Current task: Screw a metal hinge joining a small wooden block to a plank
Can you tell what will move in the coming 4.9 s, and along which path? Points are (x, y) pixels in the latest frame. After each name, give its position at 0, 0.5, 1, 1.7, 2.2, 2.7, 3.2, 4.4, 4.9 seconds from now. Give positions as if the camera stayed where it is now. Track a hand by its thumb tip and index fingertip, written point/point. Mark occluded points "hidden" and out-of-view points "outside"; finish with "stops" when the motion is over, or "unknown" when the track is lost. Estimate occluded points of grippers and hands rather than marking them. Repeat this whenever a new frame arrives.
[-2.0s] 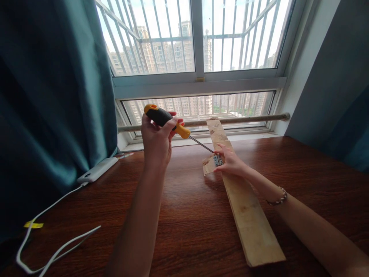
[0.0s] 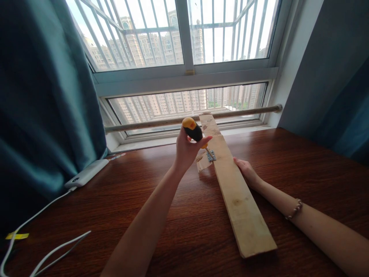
yellow and black screwdriver: (199, 138) (204, 136) (195, 133) (197, 134) (199, 135) (202, 132) (205, 128) (195, 129) (190, 128)
left hand: (211, 139)/(198, 130) (214, 140)/(200, 126) (205, 138)/(192, 123) (206, 137)/(195, 123) (209, 139)/(197, 125) (213, 137)/(204, 129) (212, 129)/(203, 120) (200, 130)/(192, 120) (195, 126)/(188, 119)

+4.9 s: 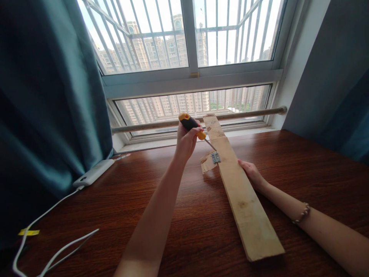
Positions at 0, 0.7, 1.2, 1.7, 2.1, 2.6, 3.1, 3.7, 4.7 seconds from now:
yellow and black screwdriver: (197, 129) (200, 131) (213, 125) (218, 125) (219, 127) (221, 127) (220, 128) (222, 127) (186, 129)
left hand: (201, 128)/(194, 121) (207, 128)/(199, 121) (222, 125)/(215, 114) (233, 125)/(222, 119) (230, 129)/(219, 113) (235, 132)/(226, 114) (231, 131)/(228, 118) (228, 130)/(225, 115) (191, 114)/(183, 115)

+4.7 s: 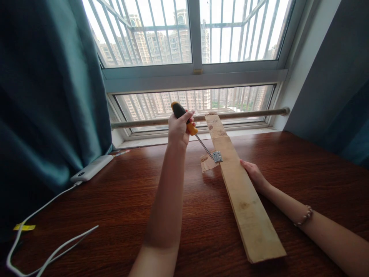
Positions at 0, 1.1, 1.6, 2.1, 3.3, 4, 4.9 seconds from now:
yellow and black screwdriver: (190, 126) (196, 228) (210, 253) (274, 190) hidden (264, 187) (264, 187)
long wooden plank: (238, 185) (242, 195) (242, 195) (242, 195) (239, 188) stops
small wooden block with metal hinge: (208, 162) (208, 162) (208, 162) (208, 162) (207, 163) (205, 158) (215, 149)
left hand: (196, 111)/(187, 112) (192, 196)/(193, 200) (208, 217)/(220, 240) (224, 244)/(226, 252) (208, 181)/(204, 170) (207, 179)/(199, 161) (220, 181)/(217, 160)
right hand: (239, 162)/(233, 166) (234, 180)/(228, 173) outside (260, 168)/(258, 167) (235, 171)/(227, 162) (222, 173)/(220, 161) (226, 170)/(224, 155)

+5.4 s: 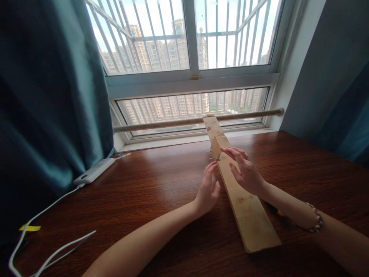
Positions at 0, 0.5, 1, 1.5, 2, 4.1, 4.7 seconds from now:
long wooden plank: (235, 181) (235, 181) (235, 181) (235, 181) (235, 178) (304, 158) (303, 157)
small wooden block with metal hinge: (216, 148) (223, 149) (225, 152) (225, 152) (226, 154) (289, 138) (290, 140)
left hand: (218, 183)/(219, 165) (220, 186)/(219, 162) (221, 188)/(222, 163) (226, 194)/(219, 164) (232, 189)/(234, 180) (307, 172)/(298, 168) (285, 170)/(278, 158)
right hand: (232, 165)/(224, 150) (242, 165)/(237, 149) (241, 168)/(237, 155) (239, 169)/(238, 155) (249, 185)/(243, 182) unknown

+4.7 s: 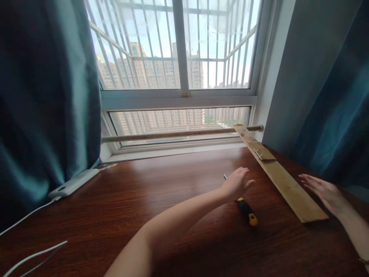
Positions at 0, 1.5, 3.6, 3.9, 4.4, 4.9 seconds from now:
yellow and black screwdriver: (240, 202) (258, 183) stops
left hand: (255, 183)/(252, 172) (165, 242)/(182, 238) (163, 262)/(165, 214) outside/(165, 223) outside/(186, 258) (169, 274)/(186, 251)
right hand: (307, 180)/(302, 178) (263, 188)/(263, 179) outside/(171, 242) outside/(150, 237) outside/(136, 262) outside/(142, 255)

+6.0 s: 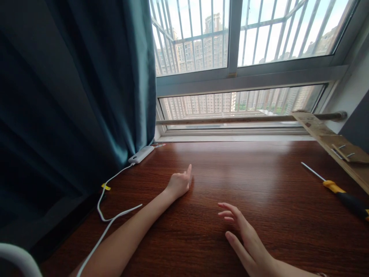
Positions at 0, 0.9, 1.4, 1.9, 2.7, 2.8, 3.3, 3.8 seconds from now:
right hand: (230, 231)/(224, 207) (226, 229)/(221, 210) (225, 231)/(219, 214) (224, 234)/(218, 217) (224, 239)/(218, 220) (224, 239)/(218, 220) (224, 244)/(216, 223) (224, 238)/(225, 247)

